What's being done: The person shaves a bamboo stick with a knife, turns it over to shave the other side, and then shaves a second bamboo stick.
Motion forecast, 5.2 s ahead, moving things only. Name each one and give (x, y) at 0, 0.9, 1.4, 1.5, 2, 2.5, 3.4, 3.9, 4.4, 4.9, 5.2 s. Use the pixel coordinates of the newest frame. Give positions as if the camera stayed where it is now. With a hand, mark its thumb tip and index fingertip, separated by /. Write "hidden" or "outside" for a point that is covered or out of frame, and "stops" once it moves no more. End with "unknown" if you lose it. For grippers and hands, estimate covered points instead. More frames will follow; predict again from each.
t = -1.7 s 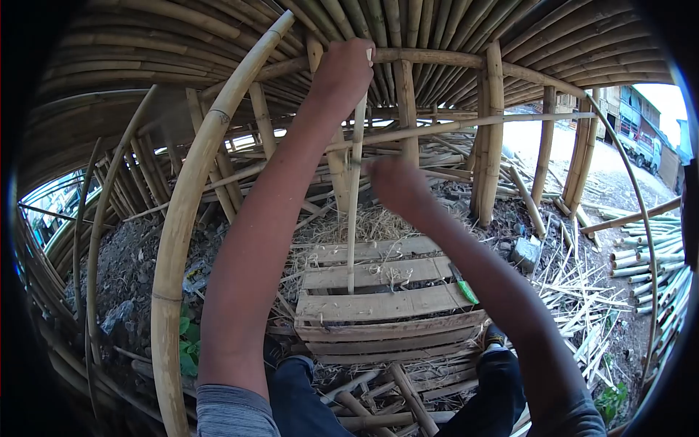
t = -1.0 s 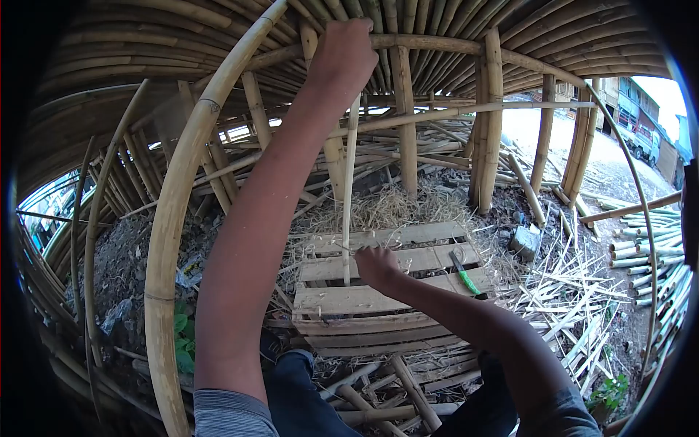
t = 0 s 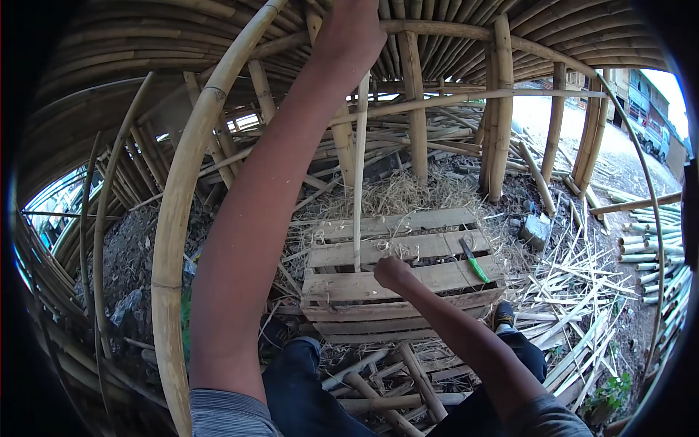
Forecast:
thin pale bamboo strip: (360, 147) (344, 144) (337, 146) (334, 144) (346, 137) (331, 145) (335, 143) (315, 151) (329, 144) (324, 146) (322, 147)
pink-handled knife: (377, 271) (384, 216) (382, 249) (393, 262) (391, 127) (348, 64) (343, 85) (363, 197) (348, 141) (329, 131) (327, 149)
left hand: (375, 19)/outside (309, 11)/(324, 38) outside/(328, 31) outside/(326, 28) outside/(345, 10) (299, 2)/(309, 14) (314, 13)/(302, 24) (282, 16)/(270, 27) (319, 3)/(324, 21) (316, 5)/(317, 22) (315, 5)/(317, 24)
right hand: (380, 273)/(384, 273) (382, 217)/(394, 215) (386, 261)/(392, 256) (393, 269)/(399, 264) (391, 132)/(405, 128) (348, 67)/(368, 77) (337, 81)/(359, 84) (367, 203)/(382, 189) (349, 145)/(374, 139) (329, 115)/(353, 120) (330, 136)/(354, 137)

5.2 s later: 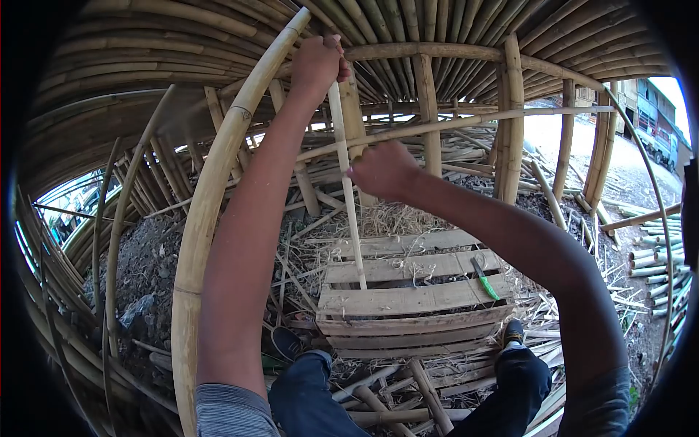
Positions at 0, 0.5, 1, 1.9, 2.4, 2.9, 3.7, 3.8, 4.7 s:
pink-handled knife: (349, 172) (360, 124) (363, 127) (367, 131) (372, 115) (347, 122) (354, 139) (358, 128) (355, 125)
right hand: (352, 160)/(374, 162) (357, 133)/(374, 142) unknown

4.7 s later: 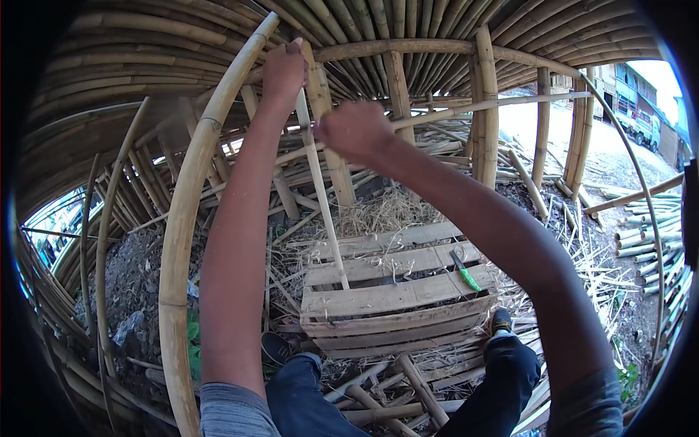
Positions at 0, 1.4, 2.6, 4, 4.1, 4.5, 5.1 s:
thin pale bamboo strip: (316, 170) (333, 179) (379, 208) (361, 225) (361, 224) (368, 219) (363, 222)
pink-handled knife: (318, 129) (323, 145) (395, 220) (371, 225) (372, 224) (377, 226) (370, 231)
left hand: (303, 39)/(300, 55) (326, 38)/(326, 55) (291, 340)/(291, 333) (287, 326)/(281, 318) (284, 324)/(277, 317) (274, 315)/(268, 305) (290, 344)/(283, 344)
right hand: (319, 148)/(339, 152) (341, 158)/(346, 159) (377, 239)/(385, 224) (361, 235)/(366, 237) (361, 234)/(366, 236) (364, 238)/(370, 239) (358, 241)/(363, 243)

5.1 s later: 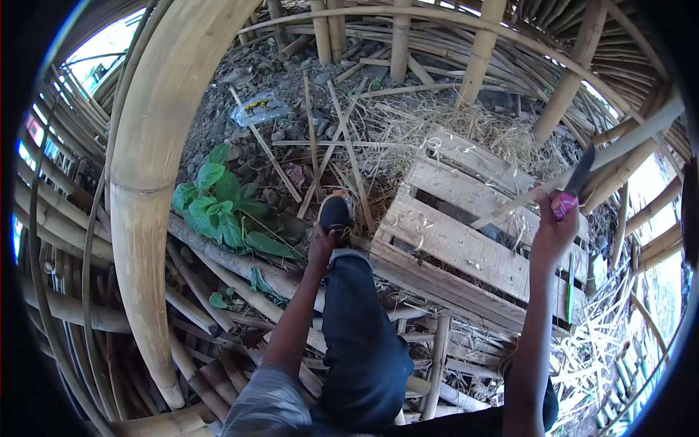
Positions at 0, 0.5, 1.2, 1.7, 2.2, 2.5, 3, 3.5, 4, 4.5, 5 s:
thin pale bamboo strip: (568, 176) (596, 107) hidden (657, 116) (674, 137) (677, 141) hidden (675, 138) (675, 134) (666, 120) (650, 109)
pink-handled knife: (569, 194) (557, 184) (650, 160) (612, 150) (648, 155) (549, 226) (544, 232) (630, 180) hidden hidden (628, 190)
left hand: (332, 233)/(323, 228) (505, 180)/(495, 139) unknown
right hand: (542, 192)/(550, 202) (535, 187)/(546, 196) (647, 182)/(644, 184) (615, 165)/(608, 174) (651, 171)/(647, 170) (548, 226)/(555, 219) (546, 231)/(553, 227) (637, 185)/(639, 179) unknown

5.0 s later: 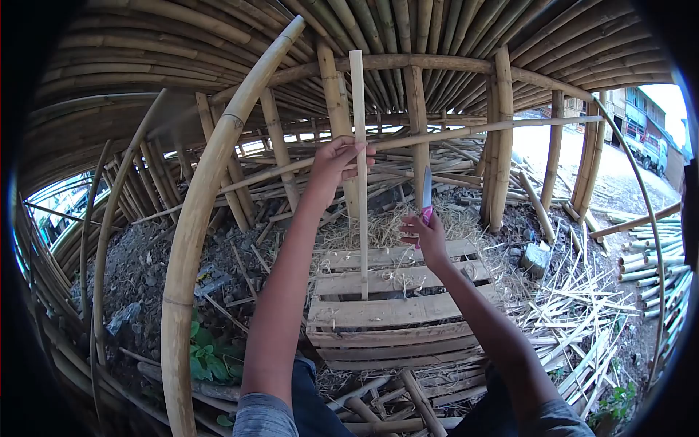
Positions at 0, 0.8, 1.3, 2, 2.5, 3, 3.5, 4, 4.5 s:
thin pale bamboo strip: (362, 178) (421, 192) (529, 191) (431, 261) (377, 329) (384, 332) (405, 328) (393, 352) (399, 369)
pink-handled knife: (427, 209) (428, 213) (546, 198) (485, 211) (401, 313) (392, 343) (470, 262) (413, 295) (424, 304)
left hand: (359, 140)/(364, 147) (349, 273)/(352, 272) (398, 277)/(399, 249) (333, 413)/(335, 401) (361, 357)/(371, 369) (372, 366)/(381, 381) (380, 375)/(386, 394) (384, 380)/(387, 398) (390, 393)/(401, 406)
right hand: (411, 215)/(415, 215) (402, 222)/(419, 225) (527, 186)/(531, 189) (459, 218)/(476, 218) (397, 310)/(404, 312) (390, 348)/(403, 343) (464, 254)/(468, 274) (415, 303)/(429, 306) (408, 320)/(418, 319)

